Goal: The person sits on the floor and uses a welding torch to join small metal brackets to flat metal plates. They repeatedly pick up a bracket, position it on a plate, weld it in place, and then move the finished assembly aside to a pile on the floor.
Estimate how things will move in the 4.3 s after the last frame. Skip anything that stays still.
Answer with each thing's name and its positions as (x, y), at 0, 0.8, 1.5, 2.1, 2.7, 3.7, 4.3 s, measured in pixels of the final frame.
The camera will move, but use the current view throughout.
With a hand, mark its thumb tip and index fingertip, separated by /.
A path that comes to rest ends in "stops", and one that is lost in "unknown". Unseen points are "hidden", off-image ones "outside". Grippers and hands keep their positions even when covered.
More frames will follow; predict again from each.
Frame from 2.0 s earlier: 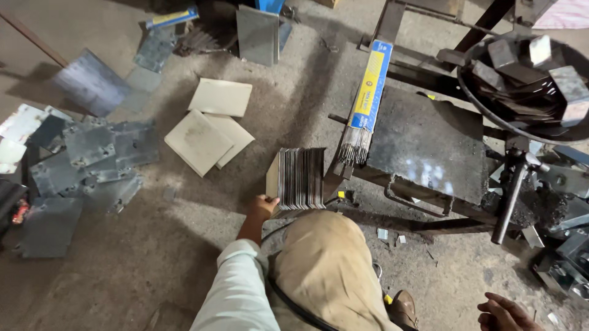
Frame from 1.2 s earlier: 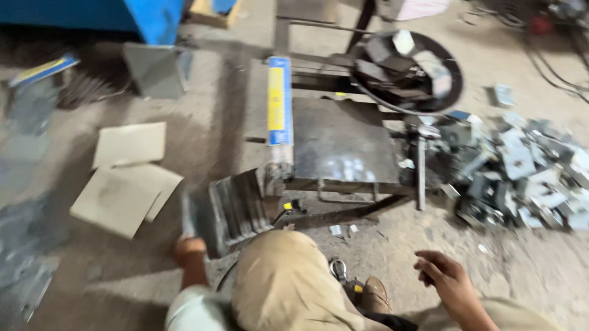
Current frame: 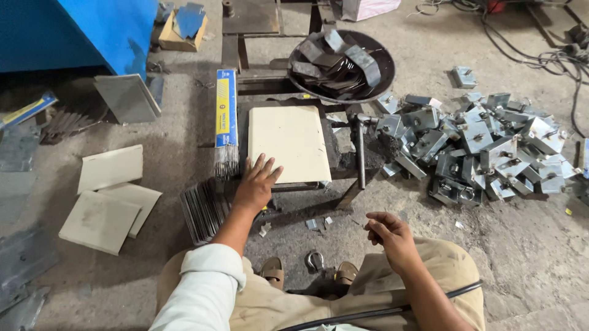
left hand: (264, 179)/(281, 168) (284, 194)/(276, 170) (288, 178)/(284, 167) (286, 177)/(283, 166) (287, 179)/(284, 168) stops
right hand: (373, 222)/(367, 217) (373, 216)/(367, 212) (323, 102)/(325, 96) (299, 86)/(317, 55) (328, 87)/(334, 74) (336, 116)/(332, 108) (340, 83)/(344, 71)

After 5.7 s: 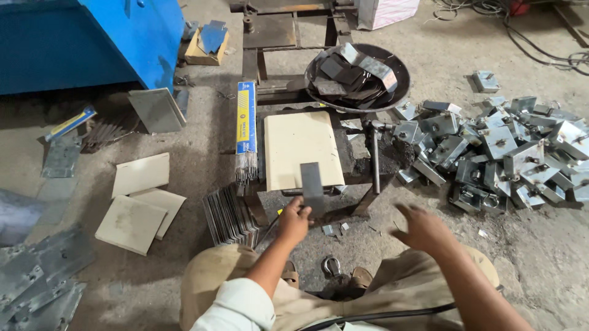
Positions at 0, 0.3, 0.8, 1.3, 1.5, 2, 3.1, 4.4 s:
welding torch with electrode and cable: hidden hidden hidden (538, 210) (551, 192) (443, 183) (372, 216) (381, 197)
left hand: (310, 208)/(310, 200) (306, 204)/(305, 200) (305, 199)/(298, 191) (303, 200)/(297, 192) (302, 200)/(296, 192) (303, 198)/(297, 192) (303, 198)/(295, 207) (281, 195)/(279, 202)
right hand: (389, 232)/(394, 201) (461, 251)/(464, 235) (482, 275)/(466, 277) (552, 235)/(562, 229) (569, 204)/(557, 194) (420, 198)/(437, 184) (356, 238)/(382, 204) (385, 198)/(373, 185)

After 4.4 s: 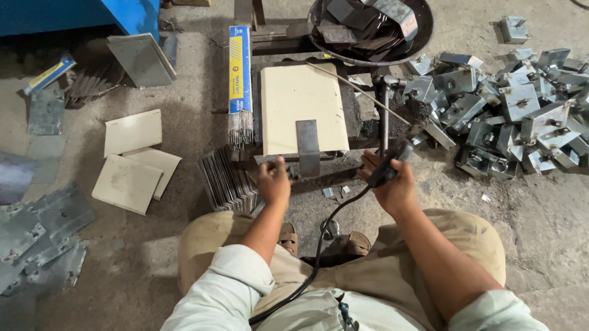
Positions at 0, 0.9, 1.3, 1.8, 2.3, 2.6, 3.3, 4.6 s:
welding torch with electrode and cable: (389, 163) (371, 156) (371, 153) (371, 153) (372, 153) (386, 153) (400, 156) (384, 181)
left hand: (281, 159)/(279, 166) (270, 160)/(268, 160) (270, 158)/(265, 158) (270, 158)/(266, 158) (275, 160)/(270, 160) (307, 172)/(294, 162) (301, 165)/(291, 155) (303, 164)/(293, 155)
right hand: (393, 164)/(381, 149) (375, 159)/(360, 150) (374, 157)/(356, 149) (374, 157)/(361, 148) (374, 157)/(362, 148) (384, 157)/(375, 150) (382, 169)/(397, 151) (364, 197)/(392, 157)

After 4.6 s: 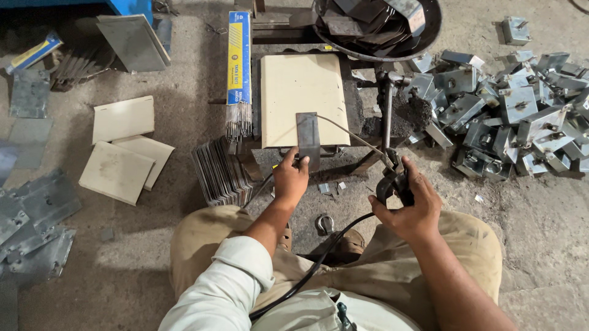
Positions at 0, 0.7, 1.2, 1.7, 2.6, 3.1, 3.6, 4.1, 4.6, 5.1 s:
welding torch with electrode and cable: (396, 182) (394, 179) (392, 179) (391, 180) (389, 180) (385, 181) (384, 182) (408, 172) stops
left hand: (307, 158)/(298, 148) (307, 158)/(298, 147) (306, 158)/(298, 148) (307, 158)/(297, 147) (307, 157)/(298, 147) (307, 157)/(293, 157) stops
right hand: (373, 197)/(406, 157) (373, 195)/(405, 155) (371, 195)/(402, 155) (370, 196)/(402, 156) (369, 196)/(401, 157) (368, 196)/(397, 160) (366, 200)/(391, 161) (382, 185)/(405, 165) (380, 185)/(406, 158) (384, 184)/(404, 165)

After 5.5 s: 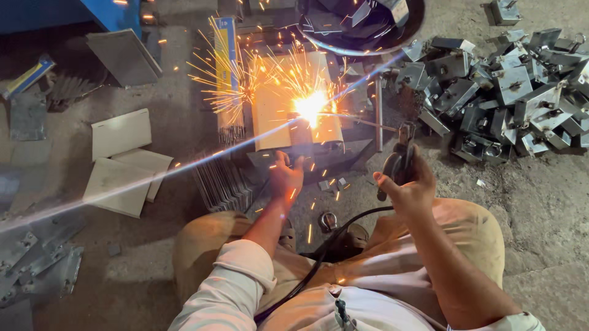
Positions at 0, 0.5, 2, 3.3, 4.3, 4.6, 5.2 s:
welding torch with electrode and cable: (399, 161) (399, 160) (354, 189) (265, 219) (259, 208) stops
left hand: (303, 158)/(287, 161) (303, 158)/(287, 161) (304, 157)/(289, 166) (302, 161)/(299, 176) (306, 157)/(299, 166) (306, 155)/(299, 162) (306, 154)/(299, 159)
right hand: (378, 175)/(397, 156) (378, 175)/(396, 158) (349, 204)/(364, 167) (273, 237)/(263, 205) (269, 230)/(261, 194) stops

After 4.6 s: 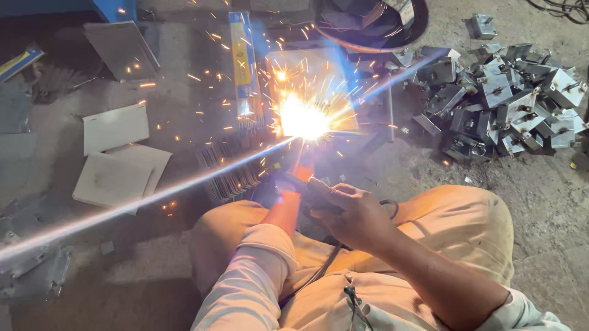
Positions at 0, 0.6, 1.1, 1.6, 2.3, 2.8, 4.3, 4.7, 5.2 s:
welding torch with electrode and cable: (304, 191) (307, 191) (308, 189) (319, 187) (309, 176) (307, 175) (309, 176) (311, 175) (430, 160)
left hand: (317, 153)/(308, 161) (317, 152)/(307, 158) (317, 156)/(307, 165) (337, 183)/(334, 169) (336, 184)/(331, 175) (332, 186)/(328, 181) (331, 183)/(324, 183) (335, 180)/(331, 174) (320, 198)/(326, 160)
right hand: (315, 215)/(311, 181) (315, 214)/(311, 180) (318, 214)/(314, 180) (325, 198)/(317, 171) (314, 188)/(311, 162) (311, 188)/(308, 162) (311, 187)/(308, 160) (314, 187)/(312, 158) (431, 155)/(435, 132)

